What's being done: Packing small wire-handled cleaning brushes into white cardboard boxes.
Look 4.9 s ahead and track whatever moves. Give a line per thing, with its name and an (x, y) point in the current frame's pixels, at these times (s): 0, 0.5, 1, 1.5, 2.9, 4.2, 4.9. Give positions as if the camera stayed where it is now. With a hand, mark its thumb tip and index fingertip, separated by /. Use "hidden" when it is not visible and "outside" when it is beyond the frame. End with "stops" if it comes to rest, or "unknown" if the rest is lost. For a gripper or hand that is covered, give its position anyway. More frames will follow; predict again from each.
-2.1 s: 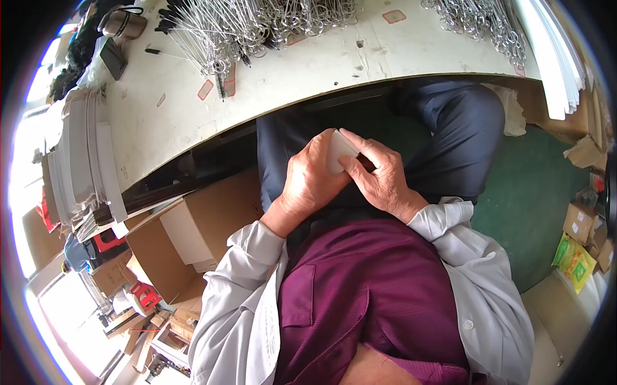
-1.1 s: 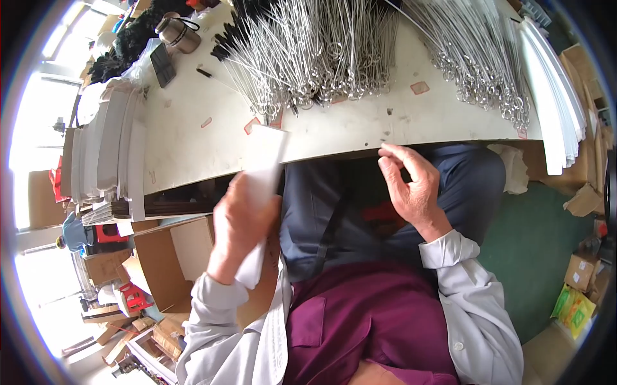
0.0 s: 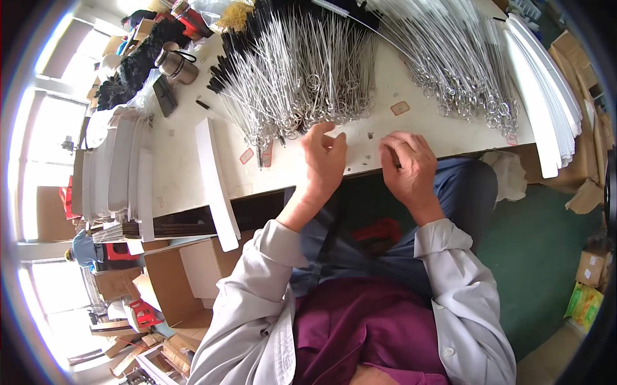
bunch of black-bristled wire brushes: hidden hidden hidden (343, 90) (242, 181) (403, 176) (420, 190)
left hand: (340, 136)/(331, 124) (339, 125)/(332, 120) (343, 128)/(337, 120) (344, 131)/(348, 134) (113, 202)/(119, 206) (307, 176)/(306, 176) (353, 204)/(356, 191)

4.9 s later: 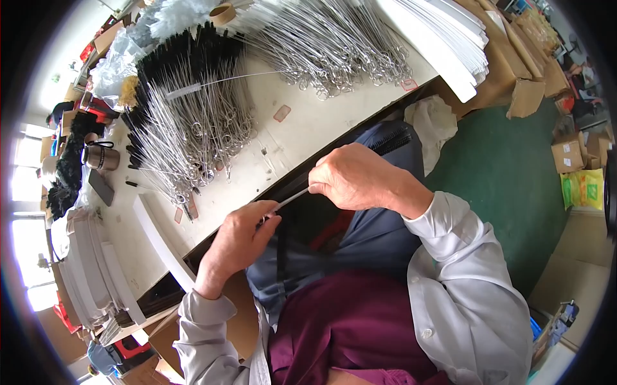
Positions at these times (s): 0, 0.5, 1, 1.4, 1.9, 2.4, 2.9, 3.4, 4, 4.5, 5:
bunch of black-bristled wire brushes: (333, 177) (332, 140) (360, 80) (342, 73) (340, 73) (315, 61) (310, 62) (315, 61) (233, 163) (253, 185) (259, 196)
bunch of white-bristled wire brushes: hidden hidden hidden hidden (269, 36) (265, 45) (251, 44) (193, 106) (226, 195) (245, 203) (249, 205)
left hand: (275, 218)/(274, 206) (293, 199)/(300, 206) (302, 141)/(301, 139) (292, 81)/(289, 75) (284, 72)/(285, 67) (282, 89)/(278, 88) (253, 83)/(250, 79) (76, 81)/(94, 72) (135, 140)/(149, 138) (169, 169)/(173, 171) (178, 185)/(175, 185)
right hand: (320, 189)/(325, 189) (328, 157)/(316, 155) (356, 78)/(338, 89) (338, 74)/(324, 88) (336, 75)/(323, 90) (309, 55)/(299, 71) (303, 61)/(296, 75) (304, 57)/(298, 71) (248, 177)/(252, 200) (266, 195)/(264, 211) (272, 200)/(272, 216)

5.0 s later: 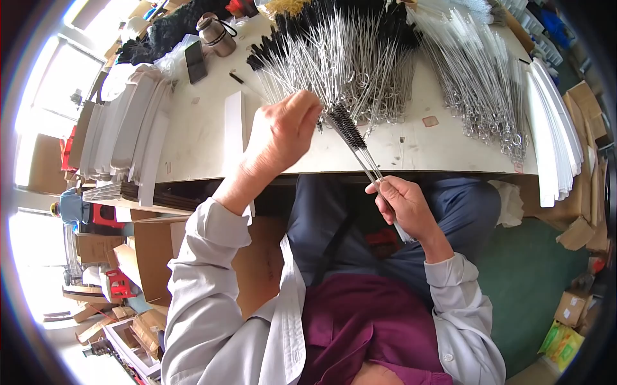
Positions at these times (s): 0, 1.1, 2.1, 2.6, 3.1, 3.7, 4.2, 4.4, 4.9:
long white cardboard box: (234, 154) (234, 162) (221, 165) (261, 180) (274, 178) (301, 233) (310, 235) (315, 237) (320, 242)
bunch of black-bristled wire brushes: (371, 171) (351, 196) (340, 217) (344, 212) (351, 216) (359, 220) (367, 216) (371, 218) (367, 223)
bunch of white-bristled wire brushes: (366, 173) (346, 196) (336, 216) (344, 214) (351, 218) (359, 222) (367, 220) (371, 222) (369, 228)
left hand: (317, 110)/(315, 108) (240, 165)/(246, 163) (239, 152)/(255, 143) (279, 169)/(298, 168) (289, 183)/(310, 181) (328, 238)/(330, 218) (338, 232)/(331, 217) (341, 236)/(333, 221) (349, 242)/(343, 224)
right hand: (382, 182)/(368, 194) (364, 206)/(360, 214) (355, 224)/(361, 242) (334, 212)/(334, 211) (325, 227)/(339, 203) (350, 229)/(357, 203) (379, 194)/(377, 201) (379, 198)/(376, 201) (372, 204)/(367, 196)

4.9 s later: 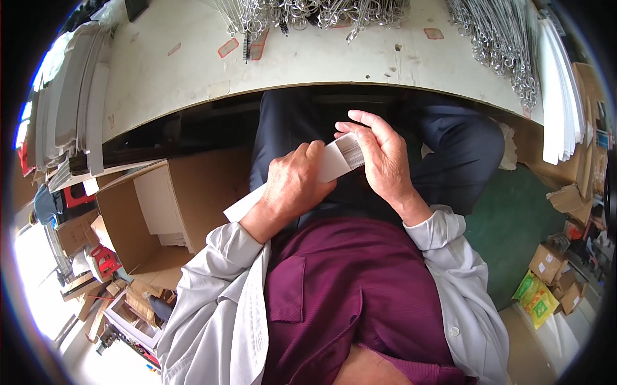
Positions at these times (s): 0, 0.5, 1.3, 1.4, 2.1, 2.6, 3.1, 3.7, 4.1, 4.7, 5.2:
long white cardboard box: (292, 179) (289, 182) (326, 165) (325, 164) (332, 163) (338, 164) (335, 160) (337, 157) (334, 153) (323, 151) (227, 140)
left hand: (328, 173)/(319, 152) (324, 176)/(316, 152) (335, 178)/(322, 156) (336, 176)/(322, 153) (347, 178)/(333, 138) (347, 176)/(345, 141) (344, 167)/(332, 138) (342, 166)/(332, 140) (342, 166)/(329, 134) (342, 170)/(327, 133) (260, 163)/(236, 127)
right hand: (357, 127)/(350, 116) (361, 136)/(360, 138) (323, 167)/(338, 123) (325, 166)/(339, 124) (351, 163)/(340, 151) (355, 154)/(352, 144) (342, 152)/(342, 147) (347, 142)/(348, 150) (338, 158)/(339, 135) (341, 151)/(339, 128) (369, 101)/(368, 85)

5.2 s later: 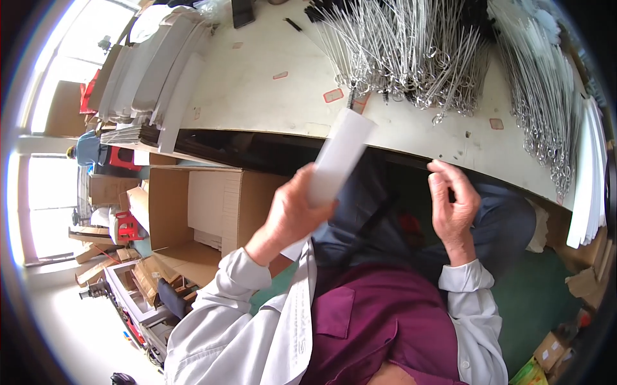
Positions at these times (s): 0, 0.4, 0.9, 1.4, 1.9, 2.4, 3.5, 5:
long white cardboard box: (328, 178) (249, 124) (192, 112) (182, 101) (193, 100) stops
long white cardboard box: hidden hidden hidden hidden hidden (588, 175) (462, 159) (403, 169)
left hand: (332, 202)/(320, 165) (268, 132)/(249, 110) (207, 115)/(195, 93) (188, 103)/(184, 93) (267, 94)/(263, 79) (296, 93)/(294, 86) (431, 187)/(456, 149) (418, 184)/(443, 154)
right hand: (435, 174)/(438, 161) (470, 141)/(470, 135) (470, 142)/(470, 136) (473, 146)/(474, 141) (488, 155)/(492, 152) (570, 220)/(588, 213) (495, 207)/(513, 170) (471, 185)/(455, 188)

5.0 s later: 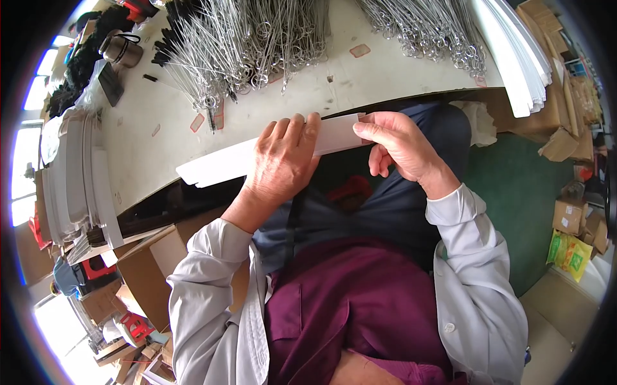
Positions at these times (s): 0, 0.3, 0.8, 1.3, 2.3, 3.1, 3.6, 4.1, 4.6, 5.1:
long white cardboard box: (284, 149) (284, 149) (295, 143) (302, 134) (287, 107) (296, 115) (305, 129) (291, 165) (304, 179) (312, 187)
left hand: (312, 152)/(315, 113) (313, 155)/(313, 115) (318, 153)/(311, 110) (307, 153)/(293, 109) (300, 117)/(279, 87) (235, 159)/(230, 124) (268, 164)/(262, 130) (309, 178)/(289, 151) (313, 194)/(296, 157) (326, 193)/(311, 160)
right hand: (358, 125)/(350, 136) (358, 140)/(361, 116) (354, 139)/(345, 102) (346, 138)/(335, 102) (345, 101)/(325, 77) (353, 113)/(351, 69) (364, 110)/(356, 84) (337, 157)/(334, 127) (335, 166)/(334, 155) (326, 187)/(326, 183)

